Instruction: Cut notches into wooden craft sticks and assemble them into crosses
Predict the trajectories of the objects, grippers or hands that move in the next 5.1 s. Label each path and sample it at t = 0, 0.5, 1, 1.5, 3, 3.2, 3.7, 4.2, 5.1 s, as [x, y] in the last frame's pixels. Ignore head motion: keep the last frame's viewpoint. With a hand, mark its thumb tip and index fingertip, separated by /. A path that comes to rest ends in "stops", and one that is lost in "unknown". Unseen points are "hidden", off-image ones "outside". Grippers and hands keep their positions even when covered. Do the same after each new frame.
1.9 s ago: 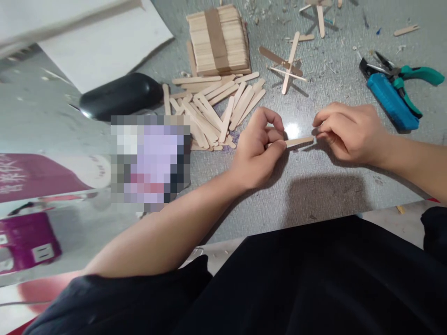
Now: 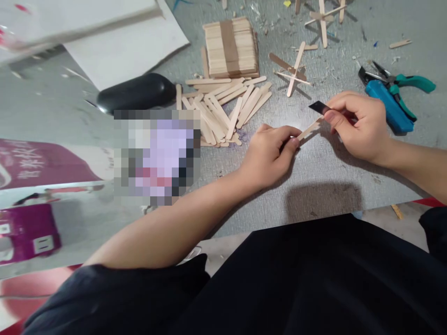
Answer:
pink-handled craft knife: [342, 116] [323, 128] [320, 134] [319, 133] [324, 132] [329, 129] hidden hidden hidden
left hand: [296, 140]/[302, 142] [289, 143]/[297, 147] [295, 142]/[296, 149] stops
right hand: [324, 113]/[323, 123] [315, 138]/[320, 137] [315, 141]/[329, 143] [314, 141]/[324, 145] [315, 138]/[321, 142] [314, 136]/[325, 140] [314, 132]/[320, 141] [317, 128]/[322, 143] [318, 132]/[317, 142]

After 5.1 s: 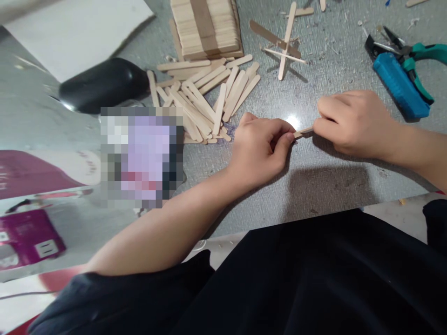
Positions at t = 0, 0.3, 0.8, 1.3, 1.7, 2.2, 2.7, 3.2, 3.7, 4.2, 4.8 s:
pink-handled craft knife: hidden hidden hidden [330, 136] [353, 142] [340, 150] [318, 142] [315, 141] stops
left hand: [290, 135]/[292, 142] [289, 135]/[292, 142] [287, 136]/[291, 142] [293, 135]/[286, 148] [299, 140]/[285, 152] [291, 140]/[287, 150] stops
right hand: [317, 121]/[317, 132] [317, 122]/[315, 129] [316, 123]/[316, 131] [312, 137]/[320, 140] [301, 127]/[332, 134] [311, 141]/[319, 145] [306, 144]/[309, 148] stops

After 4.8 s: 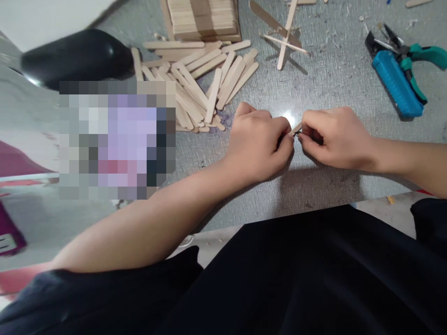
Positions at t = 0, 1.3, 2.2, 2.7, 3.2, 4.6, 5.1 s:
left hand: [287, 136]/[281, 145] [287, 138]/[280, 145] [294, 130]/[283, 141] [289, 123]/[277, 142] [290, 125]/[281, 143] [293, 132]/[275, 146] [290, 131]/[272, 146]
right hand: [302, 137]/[303, 142] [300, 136]/[302, 143] [307, 131]/[306, 135] [307, 132]/[313, 138] [306, 134]/[321, 147] [308, 131]/[320, 142] [307, 129]/[315, 139]

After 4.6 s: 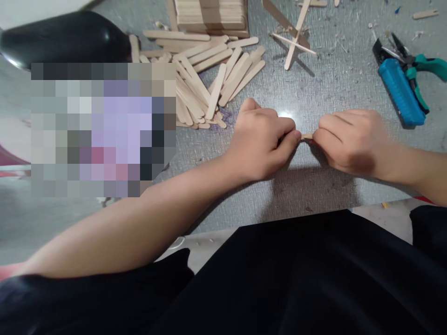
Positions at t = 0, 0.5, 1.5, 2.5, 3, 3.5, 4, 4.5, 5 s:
wooden craft stick: [303, 137] [301, 137] [301, 137] [295, 132] [291, 122] [301, 135] [298, 141] stops
pink-handled craft knife: hidden hidden hidden [310, 134] [332, 135] [329, 137] [334, 165] [326, 172] [326, 172]
left hand: [296, 134]/[277, 147] [293, 133]/[274, 147] [292, 133]/[277, 149] [298, 120]/[274, 140] [302, 136]/[301, 144] [295, 138]/[281, 158] [293, 143]/[279, 160] stops
right hand: [312, 134]/[323, 145] [312, 132]/[317, 142] [319, 128]/[323, 146] [308, 134]/[312, 131] [305, 131]/[307, 140] [315, 136]/[316, 140] [309, 147]/[314, 152] [303, 148]/[313, 157] [304, 146]/[313, 158]

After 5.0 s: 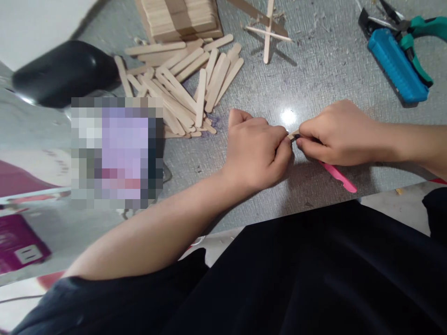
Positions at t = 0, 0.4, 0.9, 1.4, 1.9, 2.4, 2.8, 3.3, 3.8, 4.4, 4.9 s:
pink-handled craft knife: [324, 165] [324, 166] [324, 166] [324, 167] [323, 165] [324, 167] [327, 169] [330, 131] [298, 138] hidden hidden
right hand: [297, 140]/[310, 152] [297, 139]/[311, 153] [296, 142]/[308, 151] [295, 141]/[308, 151] [295, 141]/[307, 150] [296, 142]/[311, 152] [302, 144]/[313, 152] [298, 110]/[319, 118] [296, 123]/[304, 137] [300, 119]/[308, 142] [299, 119]/[307, 141]

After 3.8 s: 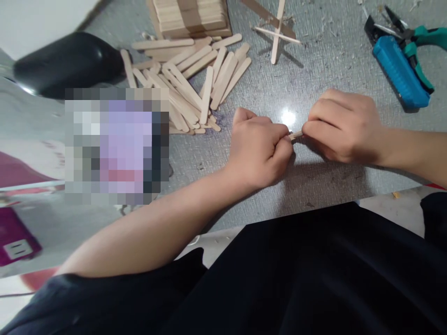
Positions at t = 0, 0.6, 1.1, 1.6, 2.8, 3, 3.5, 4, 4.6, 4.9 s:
right hand: [301, 123]/[306, 137] [304, 120]/[311, 143] [304, 120]/[310, 142] [308, 116]/[310, 138] [303, 127]/[312, 140] [302, 126]/[312, 141] [303, 125]/[317, 141] [304, 122]/[317, 140] [312, 123]/[319, 139] [316, 121]/[321, 137]

